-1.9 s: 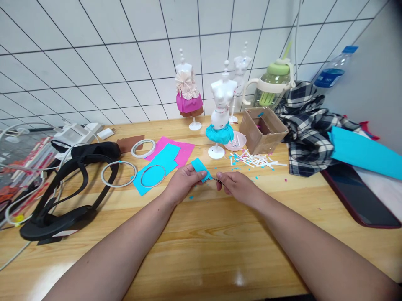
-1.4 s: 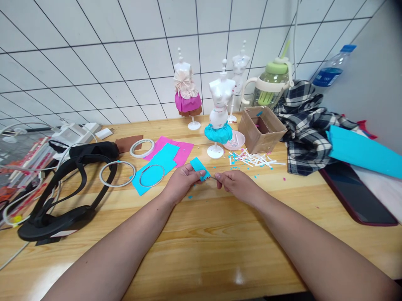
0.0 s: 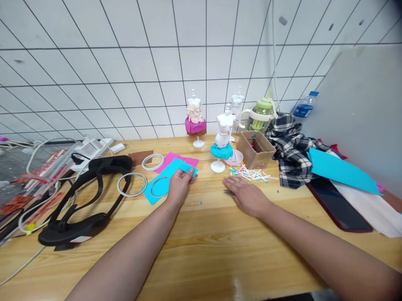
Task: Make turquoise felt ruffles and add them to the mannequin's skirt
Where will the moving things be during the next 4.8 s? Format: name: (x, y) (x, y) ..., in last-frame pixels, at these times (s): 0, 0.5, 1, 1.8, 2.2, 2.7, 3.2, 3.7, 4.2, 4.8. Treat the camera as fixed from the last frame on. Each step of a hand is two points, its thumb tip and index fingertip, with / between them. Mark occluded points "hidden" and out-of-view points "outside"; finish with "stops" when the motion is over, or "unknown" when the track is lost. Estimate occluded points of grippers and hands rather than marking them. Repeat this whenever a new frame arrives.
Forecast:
small turquoise felt strip with zigzag edge: (190, 171) (191, 172) (191, 172) (198, 174) (198, 176) (213, 193) (217, 185) (217, 183) (217, 179) (215, 183)
black thread snips: (230, 193) (212, 194) (203, 222) (241, 182) (246, 168) (224, 190) (233, 180) (235, 178) (237, 175) (239, 175)
left hand: (194, 168)/(190, 173) (195, 170)/(192, 174) (195, 170)/(192, 174) (205, 175)/(201, 176) (206, 177)/(202, 178) (217, 198)/(213, 198) (212, 184)/(215, 187) (217, 184)/(214, 185) (208, 176)/(209, 179) (203, 176)/(197, 165)
right hand: (230, 195)/(221, 183) (216, 197)/(203, 187) (208, 218)/(195, 212) (230, 179)/(225, 185) (236, 168)/(232, 169) (216, 197)/(221, 194) (226, 181)/(223, 184) (228, 180)/(228, 185) (227, 178)/(229, 179) (228, 179)/(228, 179)

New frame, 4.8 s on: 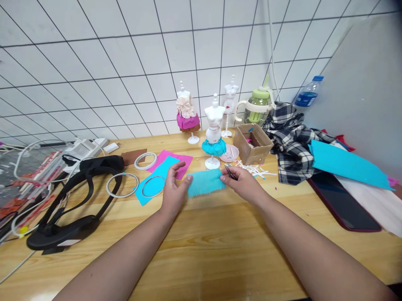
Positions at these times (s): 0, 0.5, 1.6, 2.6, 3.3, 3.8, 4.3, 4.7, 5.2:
small turquoise felt strip with zigzag edge: (206, 182) (203, 196) stops
black thread snips: (231, 173) (227, 183) (218, 187) (217, 186) (216, 188) stops
left hand: (192, 176)/(187, 164) (210, 192)/(209, 195) (205, 182)/(203, 186) (205, 182)/(204, 185) (206, 183)/(204, 187) (206, 183)/(204, 186) (206, 183)/(204, 186) (206, 183)/(204, 186) (208, 186)/(205, 189)
right hand: (220, 178)/(220, 178) (217, 190)/(213, 185) (216, 179)/(219, 192) (216, 178)/(220, 192) (214, 179)/(218, 192) (215, 180)/(218, 192) (216, 180)/(220, 192) (216, 180)/(223, 195) (215, 182)/(221, 196)

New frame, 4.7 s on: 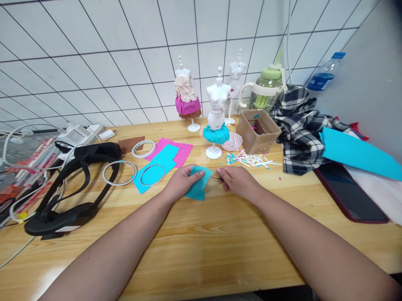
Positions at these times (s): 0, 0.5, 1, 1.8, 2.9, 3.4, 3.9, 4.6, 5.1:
right hand: (217, 170)/(223, 185) (216, 171)/(222, 186) (215, 173)/(221, 188) (217, 172)/(224, 186) (210, 176)/(212, 178) (218, 163)/(216, 176) (214, 170)/(218, 188) (214, 170)/(220, 186) (214, 171)/(221, 186)

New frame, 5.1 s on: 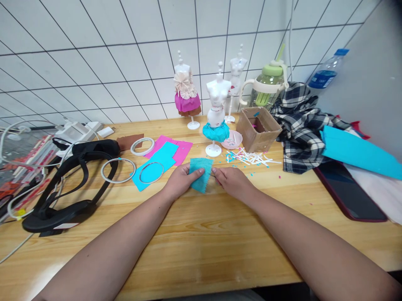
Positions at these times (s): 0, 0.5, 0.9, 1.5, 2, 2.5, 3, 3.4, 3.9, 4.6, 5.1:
small turquoise felt strip with zigzag edge: (200, 175) (201, 176) (202, 176) (203, 178) (202, 178) (201, 176) (200, 172) (201, 173) (193, 165) (201, 169) (198, 175)
black thread snips: (216, 176) (218, 177) (218, 178) (217, 179) (217, 179) (217, 178) (220, 172) (222, 171) (224, 192) (217, 180) (213, 197)
left hand: (206, 170)/(207, 171) (206, 171)/(207, 171) (208, 172)/(208, 174) (209, 174)/(208, 177) (209, 174)/(208, 177) (206, 171)/(207, 172) (204, 168)/(206, 167) (205, 169)/(207, 167) (196, 161)/(198, 159) (205, 179)/(200, 156) (164, 170)/(162, 168)
right hand: (213, 168)/(220, 184) (215, 167)/(221, 185) (214, 168)/(221, 187) (214, 171)/(222, 188) (214, 171)/(223, 187) (214, 171)/(223, 187) (217, 161)/(216, 176) (213, 171)/(218, 179) (208, 182)/(209, 193) (212, 180)/(209, 181) (211, 195)/(199, 197)

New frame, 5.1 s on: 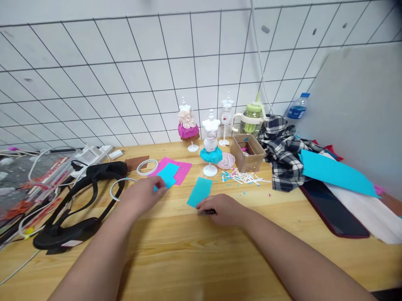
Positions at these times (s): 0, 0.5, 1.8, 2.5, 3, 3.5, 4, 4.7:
black thread snips: (208, 212) (213, 199) (202, 195) stops
thin white tape ring: hidden (154, 191) (192, 188) (190, 189) (189, 187) (157, 183) stops
short white tape strip: hidden hidden hidden hidden (197, 195) (203, 187) (199, 195) (199, 199)
left hand: (167, 189)/(165, 187) (153, 199)/(152, 201) (196, 205)/(202, 200) (194, 203)/(200, 198) (191, 193)/(192, 196) (168, 180)/(167, 175) (191, 196)/(192, 183) (190, 195)/(193, 196)
right hand: (208, 213)/(197, 215) (215, 200)/(206, 196) (202, 201)/(204, 190) (205, 195)/(206, 184) (205, 199)/(203, 202) (212, 191)/(210, 194) (206, 198)/(204, 199) (204, 198)/(205, 181)

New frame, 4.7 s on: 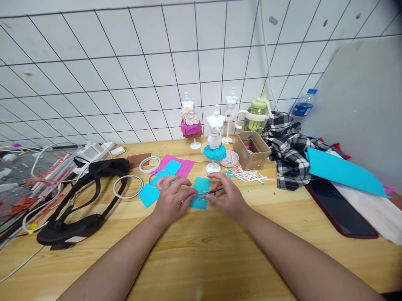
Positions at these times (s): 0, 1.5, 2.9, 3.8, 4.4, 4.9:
short white tape strip: (202, 196) (199, 183) (203, 189) (205, 184) stops
left hand: (193, 192)/(197, 193) (197, 189)/(198, 190) (202, 193)/(203, 193) (207, 197)/(209, 189) (204, 192)/(205, 188) (205, 194)/(207, 189)
right hand: (208, 196)/(209, 178) (241, 169)/(236, 158) (204, 197)/(197, 193) (209, 192)/(205, 190) stops

